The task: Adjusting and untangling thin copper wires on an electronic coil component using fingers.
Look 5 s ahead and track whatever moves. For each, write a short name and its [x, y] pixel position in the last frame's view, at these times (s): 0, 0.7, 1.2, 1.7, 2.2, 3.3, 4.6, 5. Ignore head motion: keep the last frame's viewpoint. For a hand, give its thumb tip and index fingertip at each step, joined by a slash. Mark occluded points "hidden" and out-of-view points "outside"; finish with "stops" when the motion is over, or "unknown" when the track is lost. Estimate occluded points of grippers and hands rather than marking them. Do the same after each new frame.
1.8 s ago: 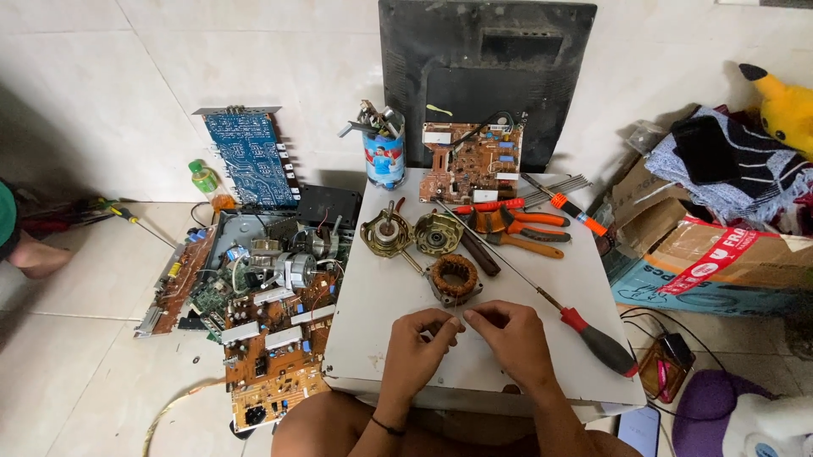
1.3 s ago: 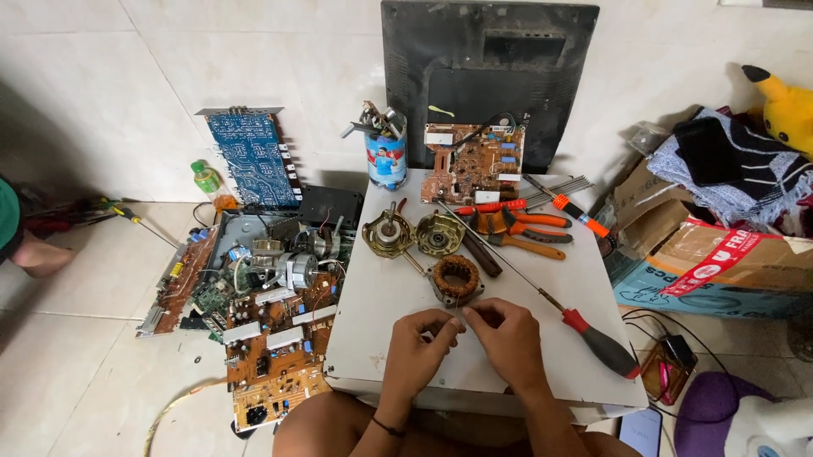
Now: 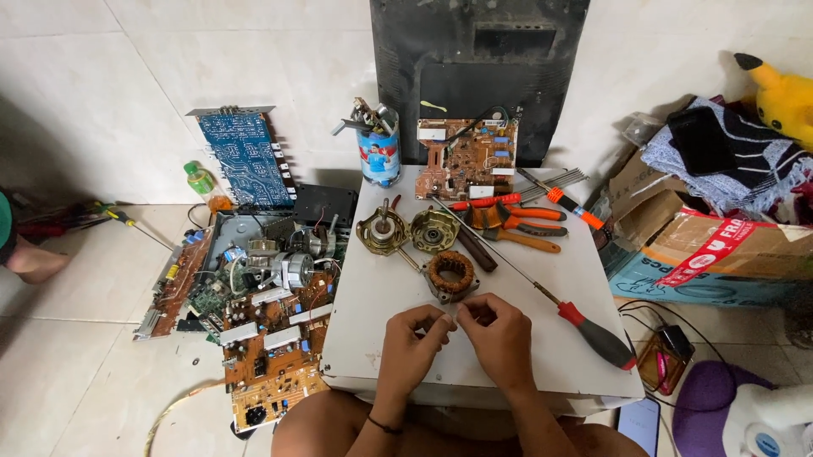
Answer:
left hand: [448, 323]/[453, 331] [451, 329]/[455, 338] [455, 337]/[458, 348] [453, 334]/[454, 343] [458, 338]/[453, 337] [466, 241]/[467, 244] [438, 306]/[448, 326] [440, 308]/[444, 314]
right hand: [461, 313]/[464, 313] [461, 310]/[466, 310] [460, 313]/[464, 313] [452, 316]/[455, 308] [454, 311]/[465, 308] [454, 309]/[462, 306] [456, 320]/[449, 315] [456, 339]/[450, 333]

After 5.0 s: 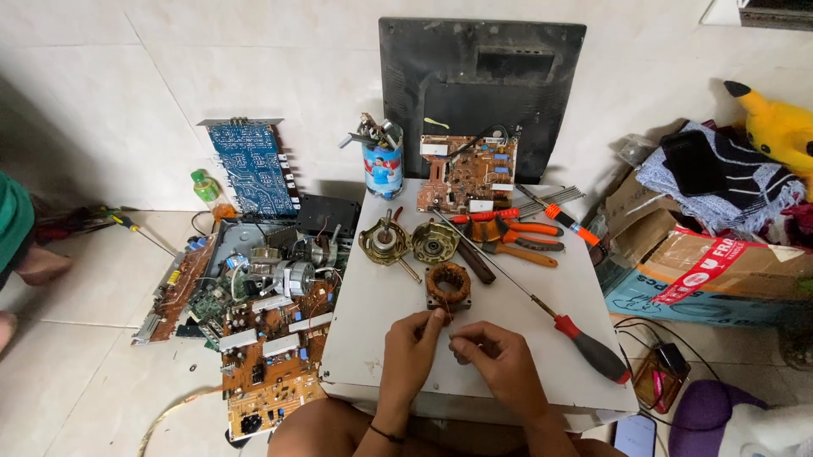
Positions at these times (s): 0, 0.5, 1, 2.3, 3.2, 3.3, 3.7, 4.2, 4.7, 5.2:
copper-wound motor stator coil: [447, 286] [446, 286] [449, 284] [450, 285] [450, 284] [449, 284] [449, 284] [450, 285] [452, 285] [327, 267]
left hand: [442, 315]/[445, 321] [449, 319]/[455, 327] [453, 324]/[456, 326] [451, 335]/[448, 338] [447, 327]/[446, 328] [446, 326]/[447, 327] [447, 325]/[448, 327] [451, 330]/[449, 328] [447, 330]/[444, 327] [332, 320]/[329, 320]
right hand: [457, 346]/[451, 340] [460, 388]/[456, 380] [468, 424]/[459, 410] [464, 326]/[463, 320] [465, 316]/[461, 330] [465, 313]/[460, 328] [466, 308]/[461, 321] [458, 311]/[450, 319] [457, 312]/[453, 316] [341, 297]/[342, 301]

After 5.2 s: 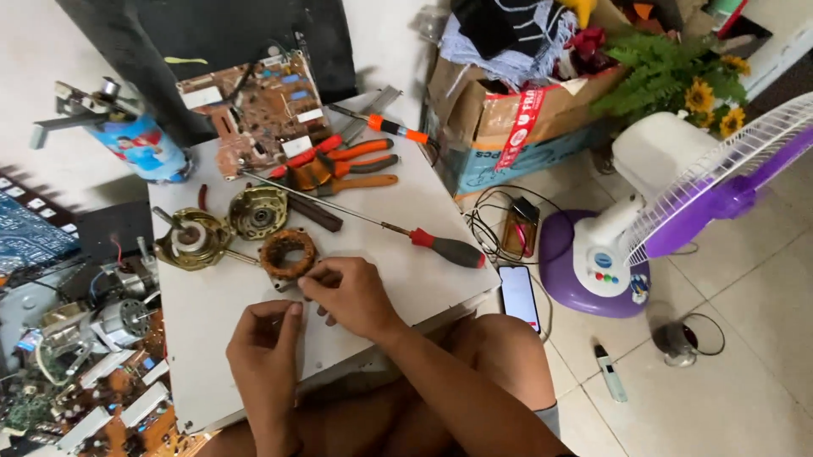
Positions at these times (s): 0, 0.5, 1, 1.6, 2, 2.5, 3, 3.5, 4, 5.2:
copper-wound motor stator coil: [288, 256] [352, 260] [408, 271] [413, 272] [411, 271] [411, 268] stops
left hand: [298, 313]/[294, 312] [355, 314]/[352, 312] [407, 318]/[403, 316] [412, 318]/[407, 315] [414, 318]/[407, 316] [415, 315]/[408, 313] [414, 305]/[406, 302] [419, 303]/[411, 300] [420, 303]/[414, 302] [416, 294]/[416, 293]
right hand: [306, 288]/[307, 291] [365, 289]/[366, 295] [427, 299]/[424, 315] [428, 294]/[424, 311] [421, 296]/[416, 306] [418, 294]/[416, 301] [422, 291]/[419, 296] [417, 269]/[424, 262] [421, 271]/[425, 270] [430, 231]/[427, 231]

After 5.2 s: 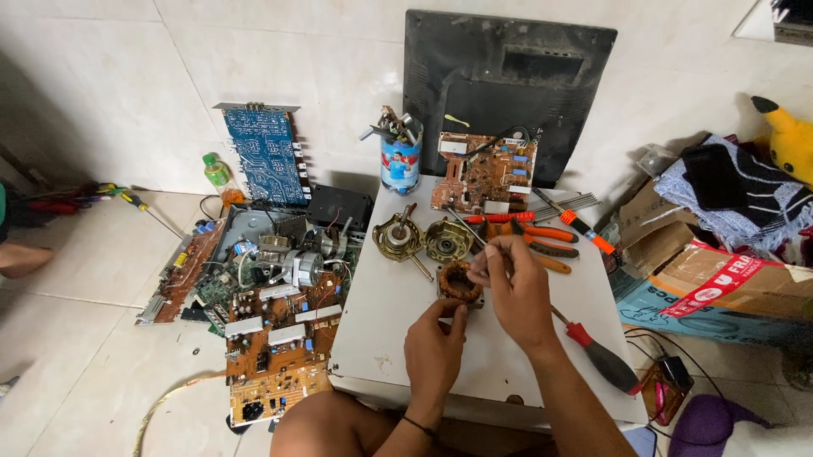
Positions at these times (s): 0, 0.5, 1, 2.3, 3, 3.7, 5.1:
left hand: [463, 312]/[463, 311] [467, 313]/[468, 317] [467, 321]/[465, 323] [464, 327]/[464, 327] [462, 329]/[461, 328] [461, 328]/[459, 330] [460, 328]/[463, 319]
right hand: [487, 252]/[483, 252] [493, 325]/[484, 319] [509, 318]/[497, 315] [493, 325]/[492, 314] [473, 327]/[474, 323] [471, 327]/[486, 329] [461, 290]/[460, 287]

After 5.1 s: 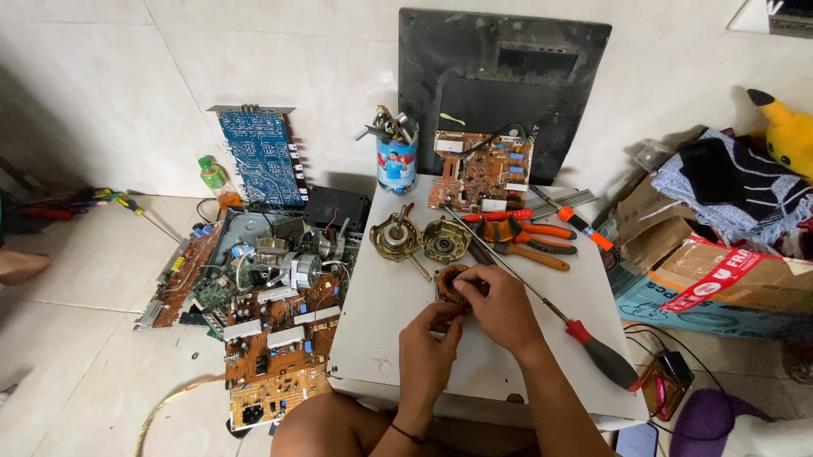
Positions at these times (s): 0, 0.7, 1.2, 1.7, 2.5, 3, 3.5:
right hand: [461, 287]/[460, 284] [482, 319]/[477, 321] [484, 315]/[488, 311] [474, 323]/[474, 310] [469, 310]/[478, 314] [468, 313]/[473, 311] [468, 316]/[471, 309]

